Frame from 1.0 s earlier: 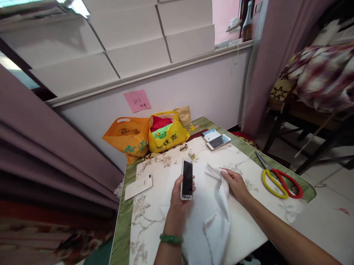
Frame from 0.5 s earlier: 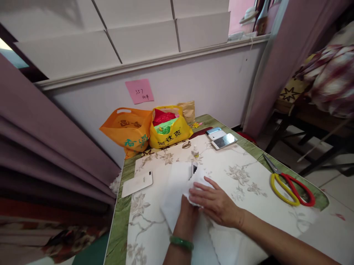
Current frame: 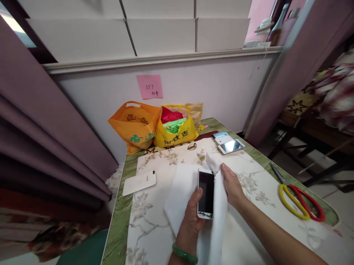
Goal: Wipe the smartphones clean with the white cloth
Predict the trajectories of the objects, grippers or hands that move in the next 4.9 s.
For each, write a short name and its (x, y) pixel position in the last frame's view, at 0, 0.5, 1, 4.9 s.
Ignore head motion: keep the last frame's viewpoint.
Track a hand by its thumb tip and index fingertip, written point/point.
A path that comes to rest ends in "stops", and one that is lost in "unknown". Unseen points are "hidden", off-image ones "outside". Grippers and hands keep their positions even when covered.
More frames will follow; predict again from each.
white smartphone: (205, 196) (206, 204) (199, 187) (208, 193)
right hand: (221, 165)/(213, 162) (209, 172)/(205, 172) (209, 178)/(202, 175) (216, 172)/(211, 170)

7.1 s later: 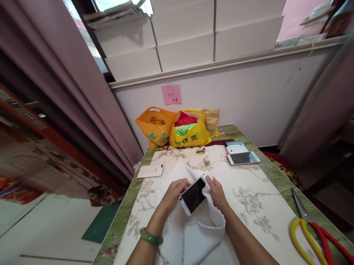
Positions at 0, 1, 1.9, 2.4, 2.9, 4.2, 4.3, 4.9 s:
white smartphone: (194, 195) (197, 172) (193, 172) (192, 200) (202, 190) (190, 182) (185, 177) (193, 191)
left hand: (190, 184)/(194, 192) (193, 167)/(194, 175) (191, 172)/(193, 176) (198, 186)/(193, 192) (200, 177)/(198, 187) (185, 183)/(185, 185) (179, 174)/(178, 175) (194, 183)/(196, 178)

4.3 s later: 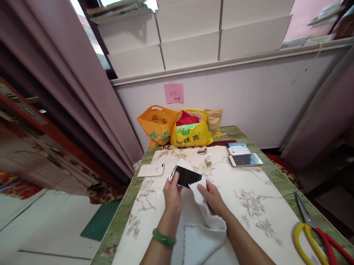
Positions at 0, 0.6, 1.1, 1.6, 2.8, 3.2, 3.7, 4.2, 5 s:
white smartphone: (187, 177) (195, 192) (197, 188) (190, 178) (194, 199) (194, 188) (188, 180) (195, 195) (185, 177)
left hand: (181, 174)/(180, 174) (196, 184)/(197, 178) (202, 202)/(199, 199) (188, 180)/(180, 175) (198, 188)/(197, 182) (189, 187)/(186, 188) (190, 182)/(187, 179) (196, 195)/(196, 188) (186, 177)/(184, 176)
right hand: (200, 184)/(197, 183) (202, 182)/(198, 185) (210, 179)/(206, 180) (204, 181)/(200, 180) (206, 179)/(203, 181) (209, 178)/(206, 180) (202, 182)/(200, 186) (201, 186)/(199, 189) (199, 186)/(197, 185)

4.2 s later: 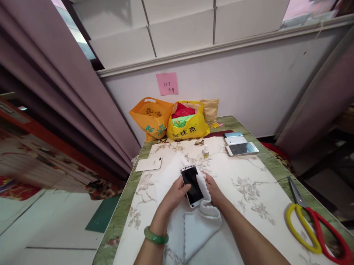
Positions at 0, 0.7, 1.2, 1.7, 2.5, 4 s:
white smartphone: (192, 185) (183, 170) (182, 179) (186, 181) (183, 182) (186, 182)
white cloth: (196, 217) (197, 218) hidden hidden (182, 207) (192, 212)
left hand: (193, 186)/(193, 179) (183, 170)/(181, 168) (176, 173)/(182, 169) (181, 174)/(188, 171) (181, 174)/(189, 171) (181, 176)/(186, 172)

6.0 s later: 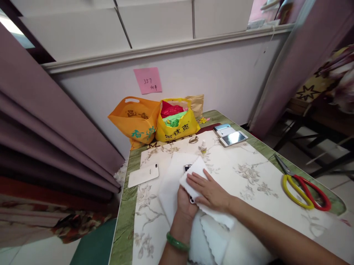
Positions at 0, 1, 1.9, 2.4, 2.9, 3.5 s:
white smartphone: (191, 183) (197, 191) (189, 180) (190, 184) (189, 181) (193, 181)
left hand: (190, 179)/(194, 173) (195, 181)/(195, 176) (184, 179)/(184, 171) (187, 179)/(191, 172) (187, 182)/(196, 176) (191, 181)/(194, 176)
right hand: (196, 198)/(188, 179) (197, 195)/(187, 188) unknown

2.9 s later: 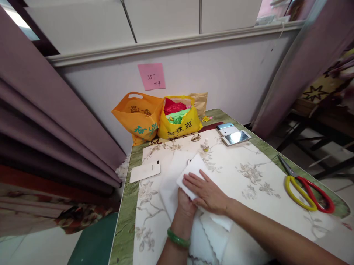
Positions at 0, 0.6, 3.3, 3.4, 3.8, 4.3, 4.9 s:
white cloth: (203, 208) (204, 208) (200, 209) (202, 208) (205, 210) (204, 211) (205, 216)
right hand: (191, 203)/(183, 182) (196, 188)/(188, 180) (188, 190)/(181, 179) (186, 174)/(181, 166) (200, 172)/(197, 160) (190, 187)/(185, 171) (192, 192)/(187, 175)

